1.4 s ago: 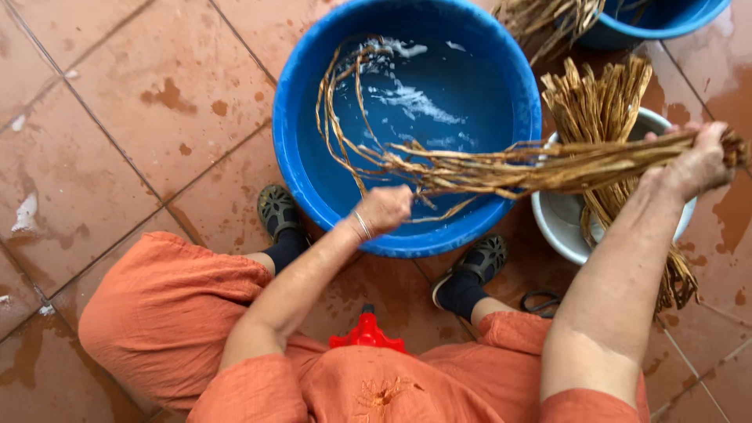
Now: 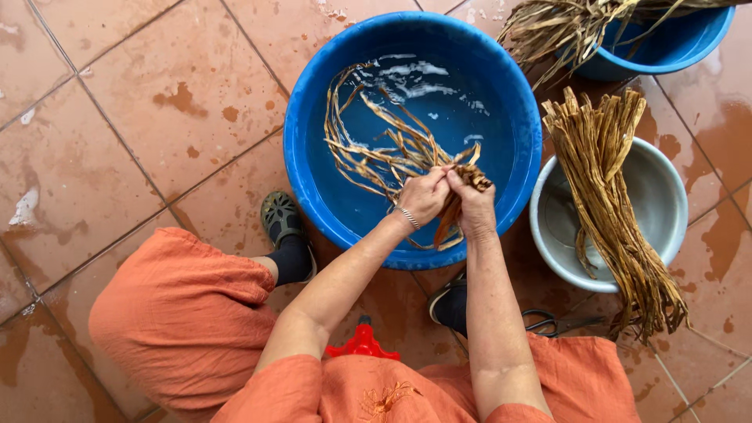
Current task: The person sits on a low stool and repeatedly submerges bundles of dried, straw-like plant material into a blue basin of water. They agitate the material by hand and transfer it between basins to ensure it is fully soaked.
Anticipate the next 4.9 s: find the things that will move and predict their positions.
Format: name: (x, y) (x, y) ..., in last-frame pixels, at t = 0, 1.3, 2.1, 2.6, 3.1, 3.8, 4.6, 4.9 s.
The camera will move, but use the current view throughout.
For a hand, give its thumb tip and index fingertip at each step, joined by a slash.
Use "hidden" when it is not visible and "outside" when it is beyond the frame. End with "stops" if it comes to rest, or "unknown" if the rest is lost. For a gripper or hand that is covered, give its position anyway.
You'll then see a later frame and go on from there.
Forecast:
long wet straw bundle: (423, 162) (559, 172) (561, 165) (545, 148) (518, 169) (494, 186) (481, 167) (479, 166)
left hand: (445, 176)/(448, 171) (349, 224)/(351, 210) (350, 202)/(356, 194) (403, 210)/(407, 201) (348, 170)/(345, 167) (413, 174)/(412, 173) (433, 189)/(435, 187) (443, 185)/(443, 182)
right hand: (451, 171)/(450, 165) (742, 135)/(724, 138) (691, 132)/(685, 137) (613, 104)/(622, 108) unknown

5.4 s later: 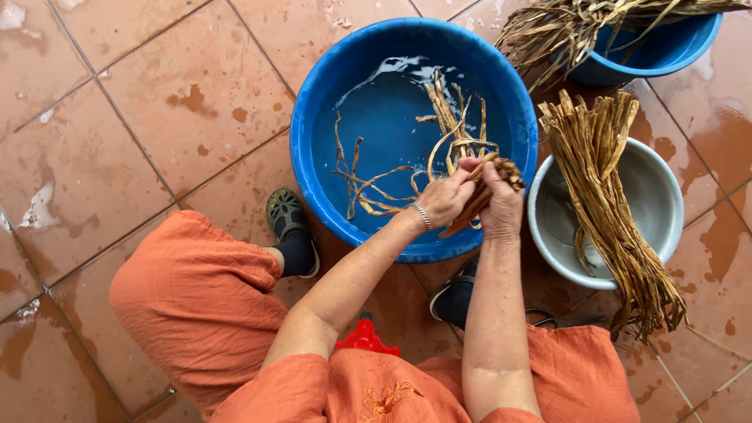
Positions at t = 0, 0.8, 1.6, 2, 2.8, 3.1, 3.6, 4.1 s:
long wet straw bundle: (470, 159) (531, 182) (574, 168) (553, 144) (479, 177) (476, 163) (470, 151) (486, 168)
left hand: (469, 182)/(470, 182) (464, 211)/(465, 211) (402, 222)/(402, 222) (374, 181)/(373, 164) (364, 171)/(363, 151) (425, 175)/(422, 171) (435, 168)/(438, 174) (447, 184)/(448, 187)
right hand: (484, 163)/(475, 159) (630, 132)/(632, 133) unknown

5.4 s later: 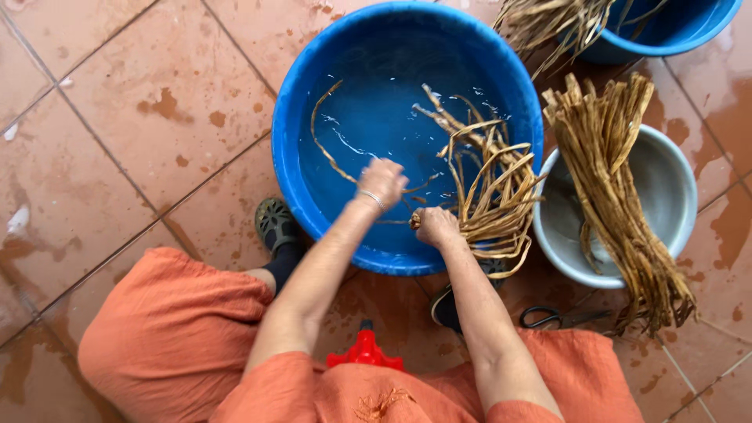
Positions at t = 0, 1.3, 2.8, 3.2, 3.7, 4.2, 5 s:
long wet straw bundle: (493, 194) (516, 197) (596, 180) (447, 190) (356, 251) (370, 245) (446, 230)
left hand: (404, 182)/(400, 172) (433, 212)/(435, 218) (450, 138)/(445, 126) (375, 196)/(381, 144) (443, 181)/(436, 165) (446, 174)/(437, 175) (449, 211)/(446, 215)
right hand: (422, 227)/(418, 218) (623, 151)/(628, 151) outside (594, 152)/(587, 156) (440, 205)/(442, 207) (451, 194)/(452, 194) (544, 173)/(549, 176)

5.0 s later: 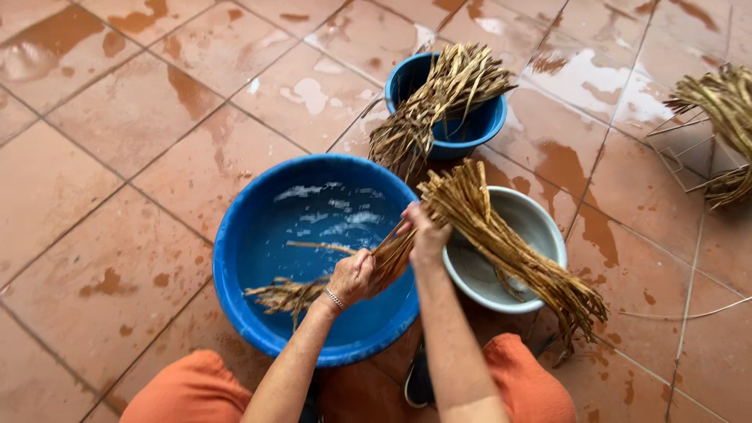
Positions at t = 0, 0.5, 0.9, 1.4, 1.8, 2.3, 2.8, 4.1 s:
long wet straw bundle: (370, 268) (416, 224) (368, 247) (334, 278) (334, 287) (338, 232) (313, 219) (225, 227)
left hand: (370, 254)/(371, 260) (332, 281)/(333, 280) (386, 283)/(353, 222) (293, 270)/(294, 271) (297, 266)/(291, 265) (341, 192)/(338, 205) (290, 144)/(293, 174) (64, 197)/(85, 213)
right hand: (414, 202)/(418, 203) (481, 154)/(481, 159) (367, 212)/(374, 194) (335, 306)/(326, 242) (347, 318)/(333, 279) (312, 258)/(334, 203) (309, 248)/(320, 239) (323, 254)/(325, 237)

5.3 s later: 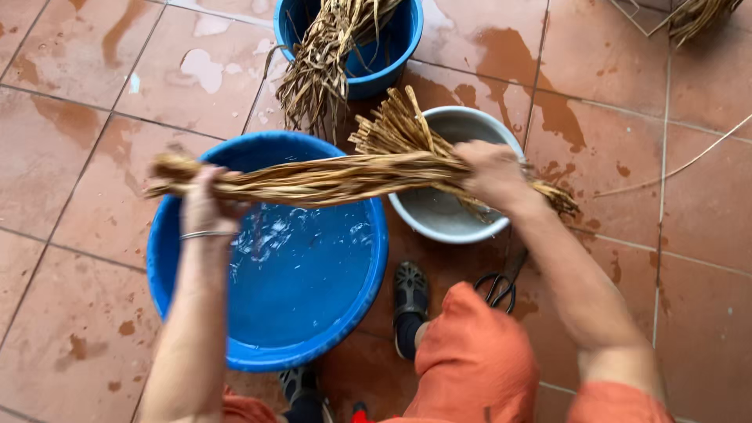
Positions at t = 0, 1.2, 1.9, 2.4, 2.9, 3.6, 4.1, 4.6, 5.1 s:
long wet straw bundle: (347, 179) (445, 174) (452, 181) hidden hidden hidden hidden hidden hidden
thick golden straw bundle: (441, 159) (441, 159) (441, 159) (473, 169) (473, 162) (483, 163) stops
tied pale straw bundle: (331, 41) (331, 41) (331, 41) (331, 41) (331, 41) (309, 39) (235, 134) (271, 270) (271, 270)
gray metal basin: (456, 174) (456, 174) (456, 174) (466, 186) (470, 179) (473, 172) stops
left hand: (216, 171)/(214, 171) (404, 132)/(411, 136) (407, 143)/(402, 150) (362, 137)/(358, 128) (351, 92)/(295, 47) (293, 26)/(281, 32) (116, 218)/(86, 183) (194, 307)/(177, 252) (305, 174)/(303, 156)
right hand: (465, 172)/(458, 160) (460, 189)/(466, 181) (467, 216)/(469, 207) (457, 264)/(446, 242) (466, 263)/(456, 243) (460, 281)/(460, 242) (441, 239)/(444, 225) (410, 174)/(410, 167) (363, 135)/(357, 106)

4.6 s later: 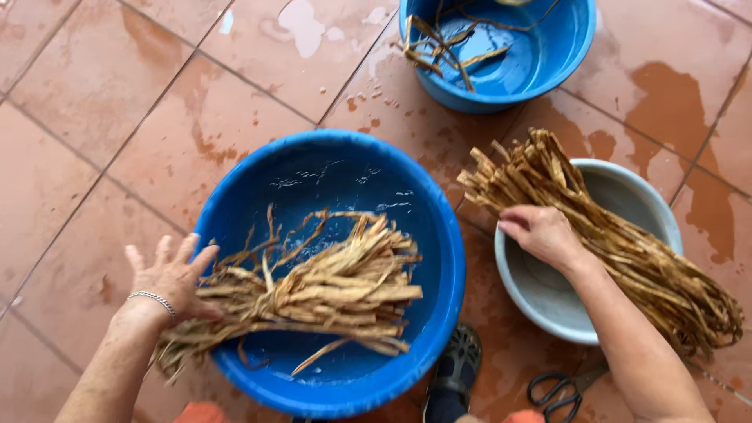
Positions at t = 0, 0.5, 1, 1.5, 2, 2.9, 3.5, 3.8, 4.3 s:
tied pale straw bundle: (300, 296) (300, 296) (300, 296) (300, 296) (300, 296) (280, 312) (276, 285) (294, 275) (301, 249)
small blue plastic tub: (497, 41) (485, 31) (431, 87) (442, 90) stops
small bunch of straw scraps: (444, 49) (444, 49) (389, 127) (394, 123) (324, 117) hidden hidden hidden hidden
long flat straw strand: (534, 7) (534, 7) (534, 7) (526, 33) (491, 78) (386, 220) stops
thin straw strand: hidden hidden (389, 83) (389, 83) (389, 83) (389, 83) (422, 111) (394, 204) hidden
left hand: (222, 313)/(216, 243) (379, 195)/(384, 172) (376, 176)/(363, 148) (384, 145)/(383, 145) (291, 183)/(294, 179) (355, 320)/(368, 267) (332, 259)/(359, 232) (317, 272)/(333, 240) (364, 335)/(363, 309)
right hand: (502, 225)/(505, 215) (457, 151)/(463, 115) (430, 184)/(421, 171) (498, 101)/(501, 97) (496, 94)/(494, 88) (398, 155)/(389, 142) (440, 131)/(435, 124) (423, 264)/(411, 246) (384, 332)/(383, 309)

